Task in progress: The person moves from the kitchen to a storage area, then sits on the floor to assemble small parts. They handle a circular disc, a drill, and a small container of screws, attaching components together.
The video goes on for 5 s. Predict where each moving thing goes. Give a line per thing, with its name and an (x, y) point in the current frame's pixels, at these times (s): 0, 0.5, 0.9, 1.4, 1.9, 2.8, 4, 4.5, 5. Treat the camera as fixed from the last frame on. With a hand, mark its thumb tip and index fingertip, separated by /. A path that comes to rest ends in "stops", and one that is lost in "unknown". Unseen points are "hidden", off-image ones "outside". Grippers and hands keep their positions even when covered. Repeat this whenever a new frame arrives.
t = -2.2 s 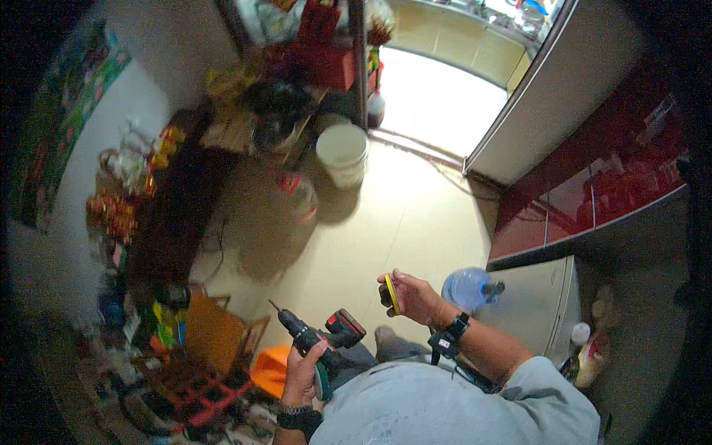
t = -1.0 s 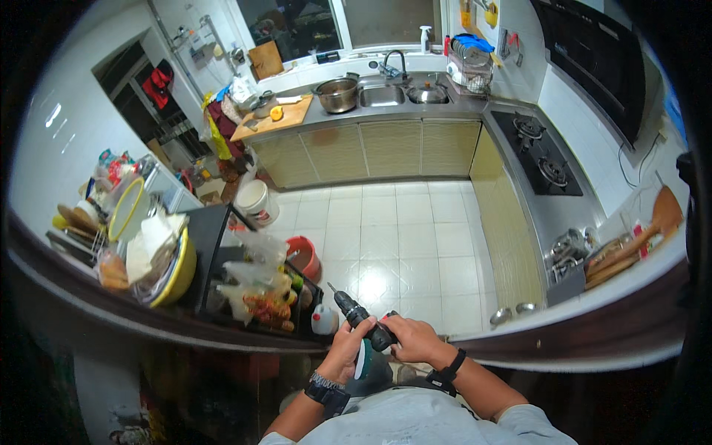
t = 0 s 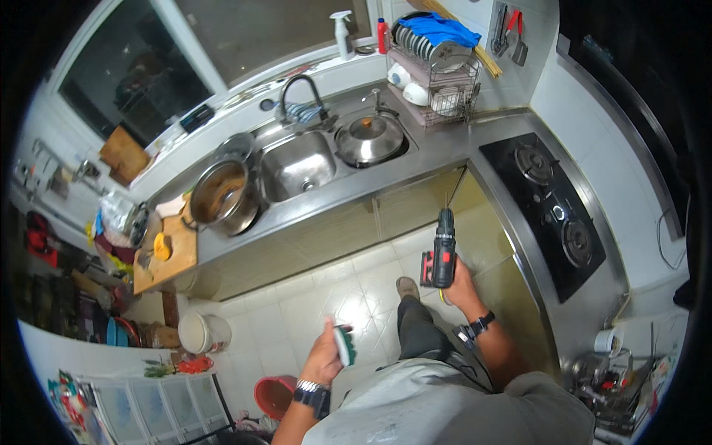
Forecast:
black and red cordless drill: (443, 254) (457, 135) (454, 132) (452, 131) stops
green scouring pad with white back: (344, 345) (349, 219) (357, 193) (349, 187) stops
black and yellow backing disc: (443, 294) (437, 143) (429, 136) (403, 143) (375, 122) (388, 129) (404, 132) (404, 131) (399, 138)
worn white and pink sanding disc: hidden hidden hidden hidden (380, 150) (389, 155) (412, 154) (480, 148) (473, 143)
left hand: (326, 316)/(351, 329) (343, 167)/(345, 167) (345, 154)/(344, 156) (341, 144)/(336, 139) (364, 110)/(370, 114) (379, 112)/(391, 117) (395, 116)/(407, 119) (403, 117)/(409, 123) (401, 130)/(400, 130)
right hand: (434, 272)/(435, 258) (433, 122)/(441, 118) (425, 111)/(436, 112) (403, 121)/(399, 128) (377, 108)/(372, 110) (393, 110)/(392, 103) (424, 112)/(424, 109) (481, 125)/(484, 123) (447, 118)/(454, 108)

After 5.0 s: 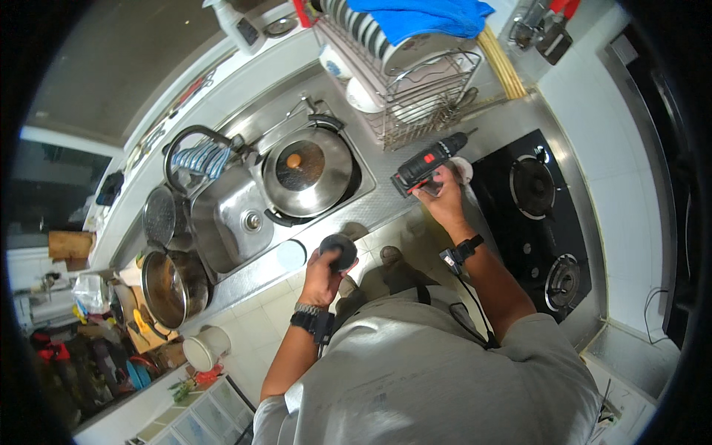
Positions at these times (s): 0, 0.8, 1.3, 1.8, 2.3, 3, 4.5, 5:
green scouring pad with white back: (290, 255) (290, 255) (290, 255) (290, 255) (290, 255) (290, 255) (294, 255) (275, 258)
black and yellow backing disc: (337, 251) (337, 229) stops
left hand: (337, 251)/(337, 239) (327, 236)/(314, 227) (318, 241)/(298, 230) (319, 256)/(310, 246) (318, 264)/(313, 259) (320, 258)/(312, 255) (304, 277)/(273, 257) (231, 287)/(254, 266)
right hand: (419, 189)/(433, 167) (388, 184)/(401, 172) (392, 179)/(407, 160) (399, 187)/(410, 162) (395, 184)/(410, 166) (393, 186)/(409, 167) (394, 191)/(407, 175) (390, 192)/(403, 179)

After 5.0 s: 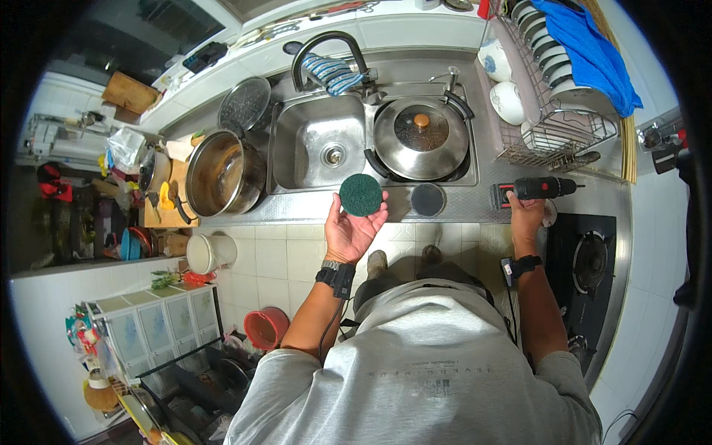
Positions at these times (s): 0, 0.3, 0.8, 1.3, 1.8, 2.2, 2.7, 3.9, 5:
green scouring pad with white back: (360, 195) (360, 198) (375, 204) stops
black and yellow backing disc: (427, 199) (427, 199) (427, 199) (430, 195) (429, 205) (428, 212) (439, 211) (441, 210) (314, 245)
left hand: (333, 193)/(369, 185) (344, 197)/(364, 186) (388, 217)/(369, 185) (392, 213)/(381, 184) (428, 227)/(419, 180) (450, 237)/(439, 183) (462, 233)/(455, 186) (467, 230)/(457, 182) (263, 233)/(291, 223)
right hand: (509, 190)/(524, 186) (506, 190)/(520, 184) (435, 224)/(443, 189) (435, 187)/(418, 186) (445, 192)/(422, 194) (456, 197)/(438, 201) (472, 202)/(460, 202) (475, 199)/(463, 202) (344, 228)/(338, 195)

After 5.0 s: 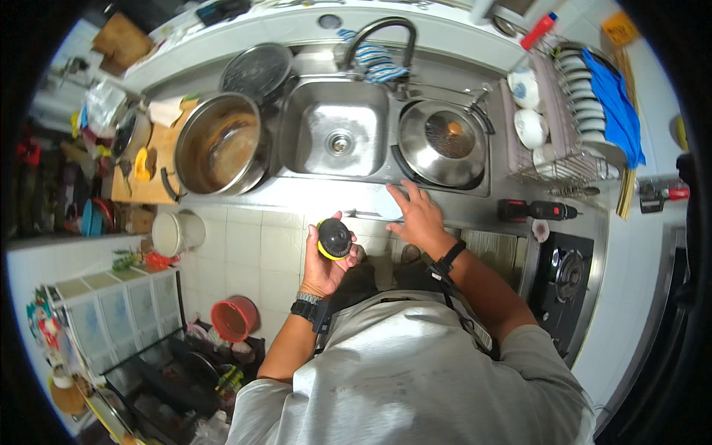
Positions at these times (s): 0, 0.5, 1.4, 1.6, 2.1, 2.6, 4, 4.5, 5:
green scouring pad with white back: (388, 202) (360, 212) (313, 320) (296, 356) (283, 382) (263, 363) (274, 381) (273, 380) (251, 381)
black and yellow backing disc: (334, 238) (273, 289) (294, 420) (285, 438) outside outside outside outside outside
left hand: (311, 224)/(343, 214) (249, 282)/(277, 264) (315, 427)/(280, 408) (302, 443)/(269, 431) outside outside outside outside outside
right hand: (395, 227)/(395, 191) (330, 241)/(302, 222) (295, 433)/(271, 403) outside/(259, 439) outside outside/(241, 440) outside outside outside

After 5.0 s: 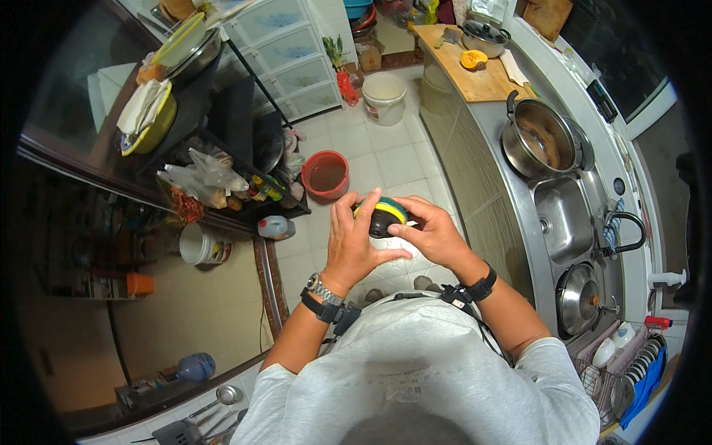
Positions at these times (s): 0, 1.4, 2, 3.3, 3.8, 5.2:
green scouring pad with white back: (388, 207) (368, 216) (352, 201) (130, 318) hidden hidden
black and yellow backing disc: (382, 219) (371, 231) (355, 221) (130, 313) (99, 318) (79, 311)
left hand: (403, 244)/(375, 194) (319, 212)/(353, 220) (320, 201)/(343, 213) (130, 318)/(130, 307) (97, 327)/(98, 317) (79, 312)/(80, 307)
right hand: (392, 230)/(388, 203) (387, 238)/(381, 212) (367, 216)/(363, 205) (129, 311)/(126, 309) (98, 316)/(98, 317) (80, 310)/(79, 309)

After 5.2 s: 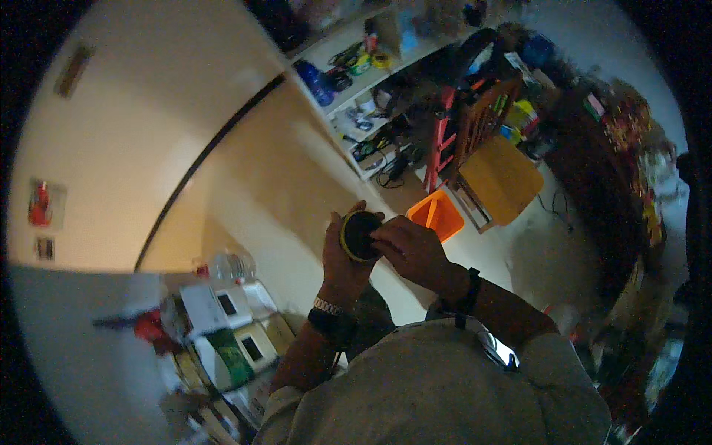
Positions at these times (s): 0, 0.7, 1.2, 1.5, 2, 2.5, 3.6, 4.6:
black and yellow backing disc: (362, 236) (356, 146) (363, 157) (369, 163) (373, 171) (369, 174) (369, 176) (376, 183)
cardboard box of tools: (370, 150) (370, 150) (370, 150) (370, 150) (370, 150) (372, 150) (378, 154) (394, 175)
left hand: (332, 215)/(365, 204) (348, 135)/(364, 140) (360, 147)/(370, 151) (366, 154)/(374, 157) (374, 161)/(380, 166) (370, 165)/(376, 170) (371, 167)/(377, 173) (382, 178)/(385, 184)
right hand: (379, 247)/(378, 235) (361, 148)/(366, 144) (381, 160)/(382, 162) (380, 166)/(382, 166) (378, 158)/(384, 160) (374, 160)/(379, 161) (376, 162)/(376, 161) (387, 186)/(388, 185)

